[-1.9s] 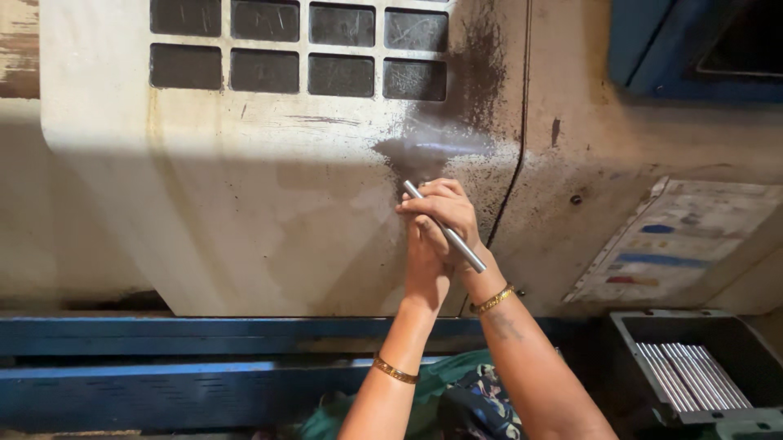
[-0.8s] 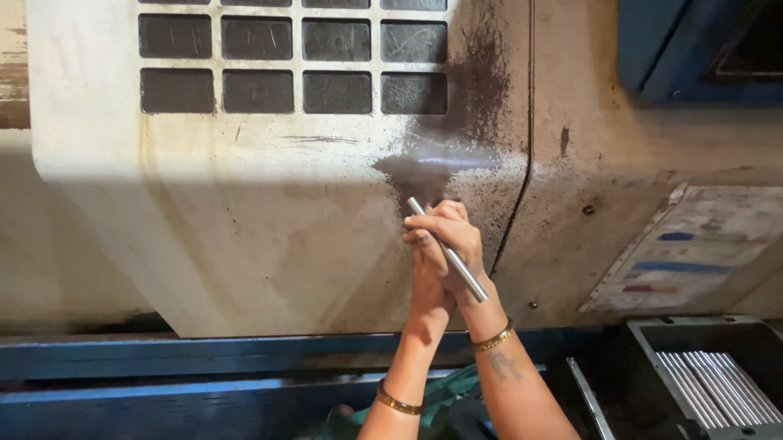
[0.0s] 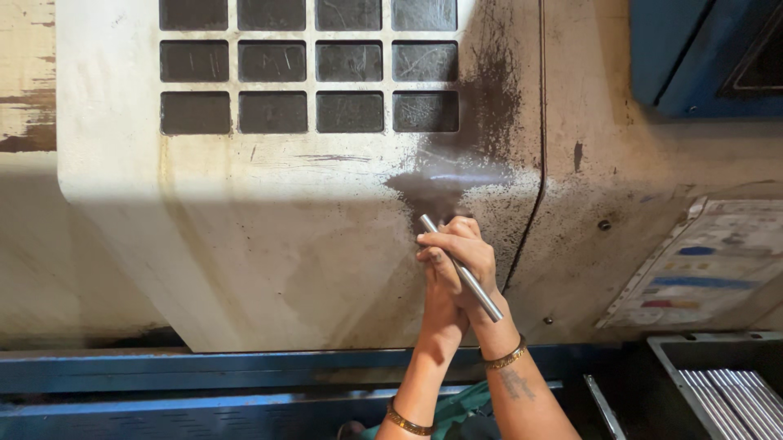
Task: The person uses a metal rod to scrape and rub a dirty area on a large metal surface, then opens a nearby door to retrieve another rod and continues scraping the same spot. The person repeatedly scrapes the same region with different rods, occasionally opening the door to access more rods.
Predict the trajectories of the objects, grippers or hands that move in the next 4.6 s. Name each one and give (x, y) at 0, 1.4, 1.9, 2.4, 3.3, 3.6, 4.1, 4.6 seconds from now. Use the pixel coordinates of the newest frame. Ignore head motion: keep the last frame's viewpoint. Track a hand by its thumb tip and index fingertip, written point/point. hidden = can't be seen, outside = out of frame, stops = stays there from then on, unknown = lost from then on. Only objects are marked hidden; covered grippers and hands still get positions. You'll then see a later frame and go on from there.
left hand: (453, 254)/(445, 230) (469, 263)/(447, 233) (432, 253)/(444, 229) (432, 253)/(445, 230) (438, 254)/(448, 235) (432, 255)/(450, 237) (449, 253)/(458, 246) (471, 269)/(451, 239)

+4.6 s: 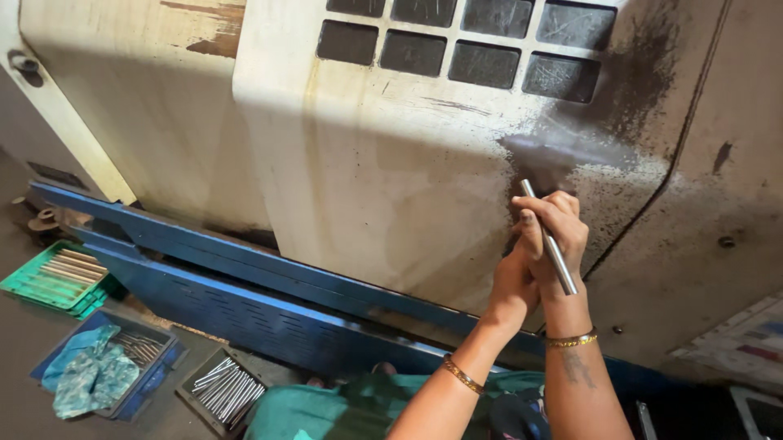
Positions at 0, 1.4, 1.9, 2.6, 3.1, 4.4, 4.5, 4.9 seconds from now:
left hand: (553, 255)/(540, 222) (549, 260)/(547, 246) (548, 260)/(546, 243) (546, 262)/(544, 250) (548, 269)/(543, 255) (551, 274)/(547, 264) stops

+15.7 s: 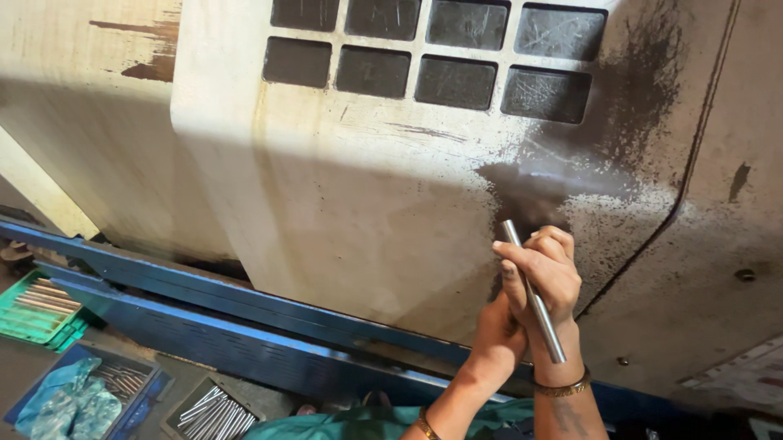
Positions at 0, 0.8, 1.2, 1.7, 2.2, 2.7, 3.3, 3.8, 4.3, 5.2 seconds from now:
shiny steel rod: (535, 291) (536, 293) (535, 294) (536, 293) (536, 294) (535, 294) (536, 296) (536, 301) (542, 306) (551, 298)
left hand: (534, 302)/(533, 284) (534, 307)/(533, 294) (534, 308)/(534, 295) (533, 310)/(532, 293) (537, 308)/(533, 291) (535, 308)/(534, 293) (537, 308)/(534, 294) (535, 313)/(532, 290) (540, 304)/(510, 273) (510, 313)/(494, 273)
right hand: (497, 257)/(500, 244) (498, 260)/(501, 245) (499, 261)/(501, 245) (501, 260)/(503, 245) (501, 260)/(503, 246) (500, 261)/(502, 247) (500, 261)/(501, 248) (501, 266)/(502, 253) (507, 272)/(506, 257) (517, 285)/(506, 264)

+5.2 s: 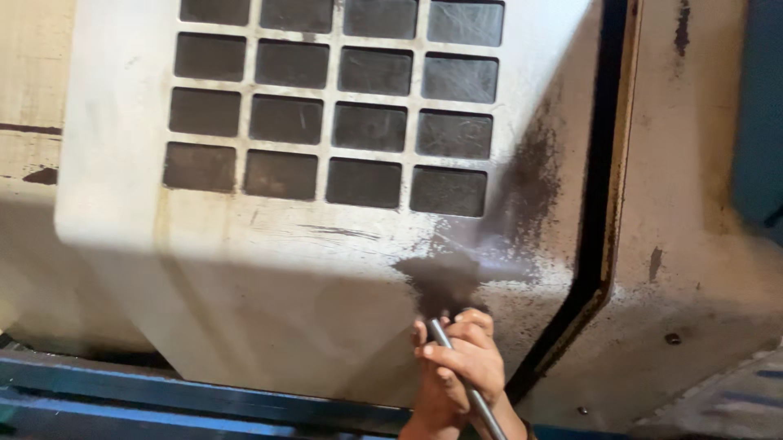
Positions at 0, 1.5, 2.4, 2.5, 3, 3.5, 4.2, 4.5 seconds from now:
shiny steel rod: (469, 384) (483, 239) (457, 198) (449, 196) (437, 197) (431, 198) stops
white sliding machine door with window grid: (330, 242) (175, 236) (159, 229) stops
shiny steel rod: hidden (431, 201) (440, 215) (432, 215) (418, 226) (442, 213) (406, 214) (405, 215)
left hand: (455, 373)/(438, 331) (312, 363)/(301, 325) (302, 353)/(285, 317) stops
right hand: (435, 375)/(426, 350) (474, 211)/(460, 204) (486, 186)/(450, 192) (478, 184)/(446, 193) (445, 180)/(420, 199) (434, 204)/(444, 194) (418, 190)/(438, 191) (417, 190)/(438, 193)

